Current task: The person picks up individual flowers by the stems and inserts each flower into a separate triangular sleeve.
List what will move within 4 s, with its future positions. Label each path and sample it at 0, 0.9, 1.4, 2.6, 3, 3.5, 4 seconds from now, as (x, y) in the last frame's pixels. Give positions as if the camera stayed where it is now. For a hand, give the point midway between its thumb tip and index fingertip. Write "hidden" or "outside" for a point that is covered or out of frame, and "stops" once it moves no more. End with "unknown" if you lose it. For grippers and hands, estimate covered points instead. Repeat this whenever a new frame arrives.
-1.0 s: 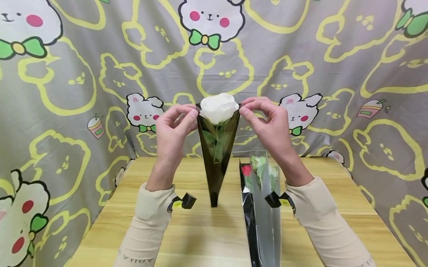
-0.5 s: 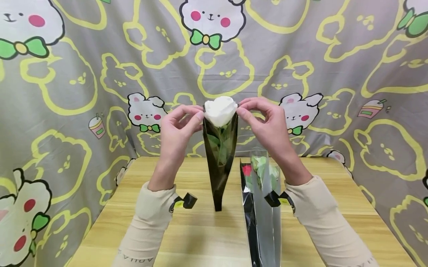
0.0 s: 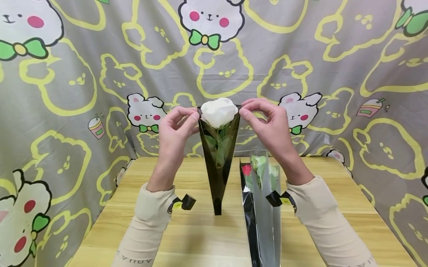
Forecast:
black triangular flower sleeve: (218, 156) (215, 153) (211, 149) (216, 149) (213, 151) (213, 149) (224, 147)
left hand: (199, 115) (204, 116) (198, 114) (199, 108) (198, 106) (198, 104) (203, 113)
right hand: (241, 111) (231, 120) (233, 120) (238, 103) (238, 105) (239, 106) (240, 102)

